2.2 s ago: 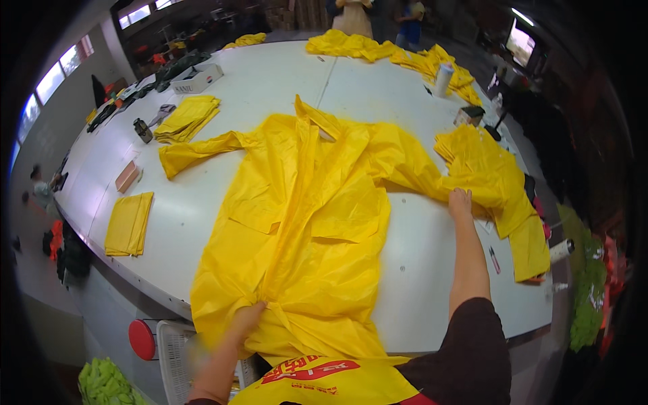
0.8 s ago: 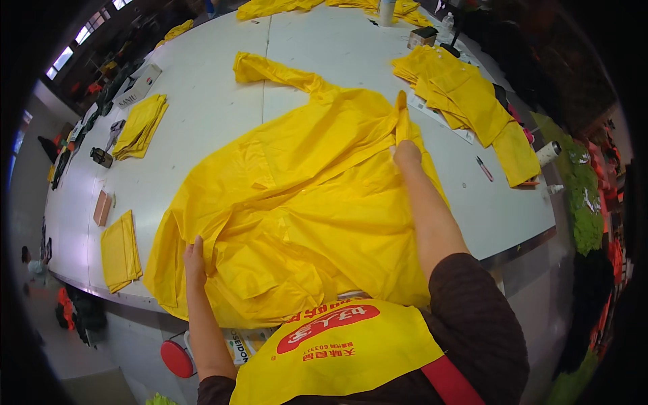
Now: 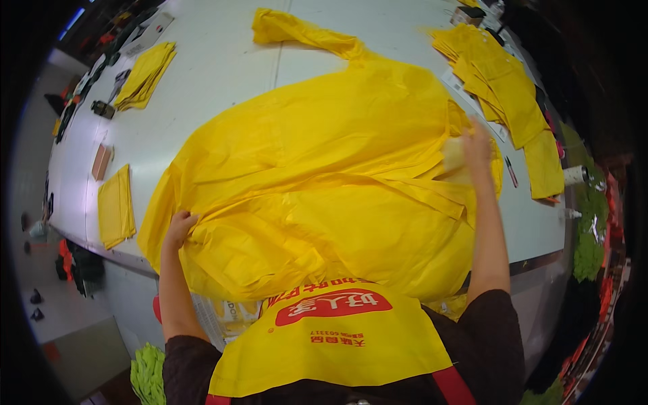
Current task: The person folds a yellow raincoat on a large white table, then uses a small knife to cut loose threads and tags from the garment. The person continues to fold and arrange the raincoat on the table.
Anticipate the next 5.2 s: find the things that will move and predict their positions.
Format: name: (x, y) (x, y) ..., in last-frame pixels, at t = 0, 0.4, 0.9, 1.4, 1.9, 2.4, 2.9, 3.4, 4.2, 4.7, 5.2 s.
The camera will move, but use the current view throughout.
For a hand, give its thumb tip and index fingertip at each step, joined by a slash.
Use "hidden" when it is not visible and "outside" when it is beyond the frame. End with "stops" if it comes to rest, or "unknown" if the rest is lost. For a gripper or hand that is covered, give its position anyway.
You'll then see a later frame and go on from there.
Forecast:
yellow raincoat: (314, 177) (289, 185) (271, 195) (304, 198) (316, 178) (327, 176) (352, 171) (356, 168) (350, 169) (344, 173) (345, 173)
pink thread snips: (511, 172) (511, 172) (511, 172) (511, 172) (511, 172) (511, 172) (511, 172) (507, 170) (458, 187) (435, 191) (431, 190)
left hand: (197, 215)/(195, 218) (201, 221)/(200, 220) (195, 222)/(198, 210) (189, 217)/(191, 214) (191, 211)/(193, 209) (379, 180)/(378, 174) (417, 158)/(415, 163) (420, 190)/(416, 197) (415, 183)/(415, 189) (411, 199)/(409, 204) (411, 207)/(407, 211)
right hand: (459, 134)/(463, 122) (327, 184)/(319, 180) (258, 195)/(271, 190) (270, 192)/(276, 187) (456, 148)/(462, 149) (433, 159)/(431, 152) (441, 165)/(439, 163) (507, 176)/(509, 171) (466, 183)/(453, 185) (438, 189)/(431, 199) (433, 182)/(426, 193)

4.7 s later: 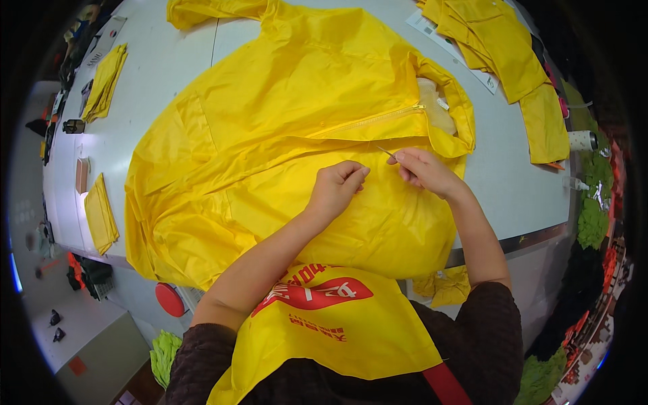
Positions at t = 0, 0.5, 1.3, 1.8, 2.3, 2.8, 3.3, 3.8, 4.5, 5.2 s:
yellow raincoat: (289, 147) (290, 146) (293, 148) (290, 142) (300, 145) (302, 143) (308, 140) (328, 121) stops
pink thread snips: (396, 159) (392, 157) (507, 149) stops
left hand: (365, 171)/(364, 176) (367, 180)/(364, 184) (211, 331)/(211, 343) (338, 130)/(334, 121) (322, 128)/(322, 126) (323, 128)/(316, 127) (329, 121)/(325, 116) (400, 103)/(397, 99) (386, 87)/(384, 90) (394, 88)/(390, 91)
right hand: (398, 157)/(393, 169) (392, 147)/(385, 161) (457, 127)/(460, 105) (412, 114)/(409, 107) (408, 106)/(409, 103) (407, 107)/(410, 104) (407, 105)/(415, 102) (410, 104)/(414, 103) (409, 101)/(414, 101) (410, 98)/(414, 98)

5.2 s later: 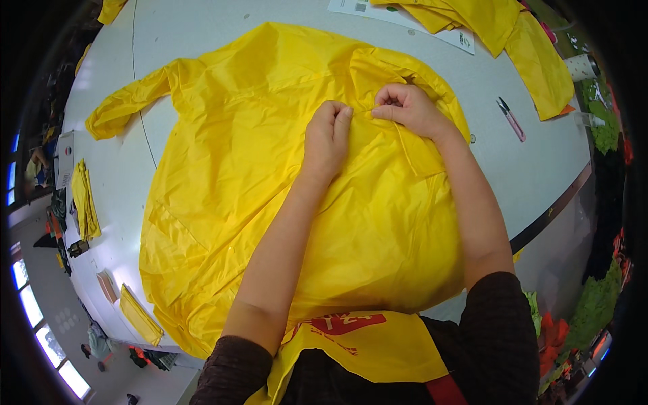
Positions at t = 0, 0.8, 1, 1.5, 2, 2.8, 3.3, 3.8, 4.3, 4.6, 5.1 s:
pink thread snips: (511, 119) (511, 119) (511, 119) (511, 119) (511, 119) (509, 115) (382, 152) (375, 153) (373, 143) (373, 141) (362, 145)
left hand: (349, 111)/(346, 115) (356, 115)/(354, 112) (352, 113)/(349, 111) (287, 100)/(289, 99) (359, 122)/(355, 114) (350, 124)/(347, 124) (349, 125)/(349, 127) (348, 121)/(348, 124) (350, 124)/(350, 127) (346, 122)/(347, 125) (333, 115)/(335, 118)
right hand: (374, 113)/(379, 109) (374, 112)/(378, 108) (374, 112)/(378, 108) (374, 113)/(380, 108) (373, 112)/(378, 108) (513, 127)/(513, 124) (390, 148)/(370, 164) (381, 143)/(367, 165) (381, 136)/(367, 154) (381, 136)/(369, 151) (369, 156)/(382, 155)

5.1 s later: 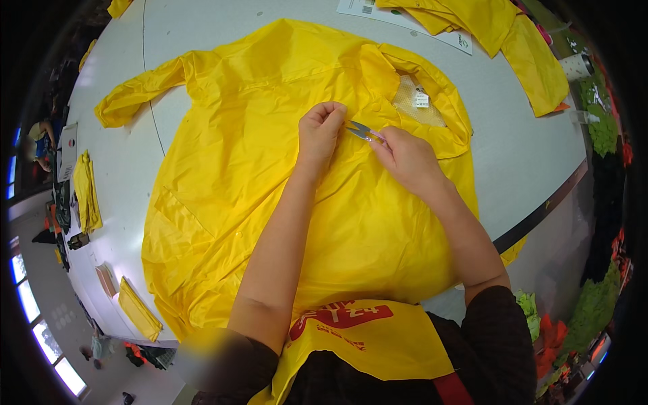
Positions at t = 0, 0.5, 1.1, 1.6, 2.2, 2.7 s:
yellow raincoat: (302, 174) (301, 176) (300, 177) (301, 182) (289, 191) (293, 178)
pink thread snips: (369, 135) (369, 126) (387, 116) (393, 124) (414, 102) (430, 86)
left hand: (342, 106)/(344, 110) (342, 107)/(344, 111) (336, 107)/(338, 110) (268, 293)/(268, 302) (323, 233)/(323, 221) (372, 103)/(364, 97)
right hand: (376, 143)/(387, 144) (374, 137)/(388, 136) (392, 127)/(403, 131) (393, 133)/(395, 124) (355, 101)/(360, 103) (416, 98)/(416, 104)

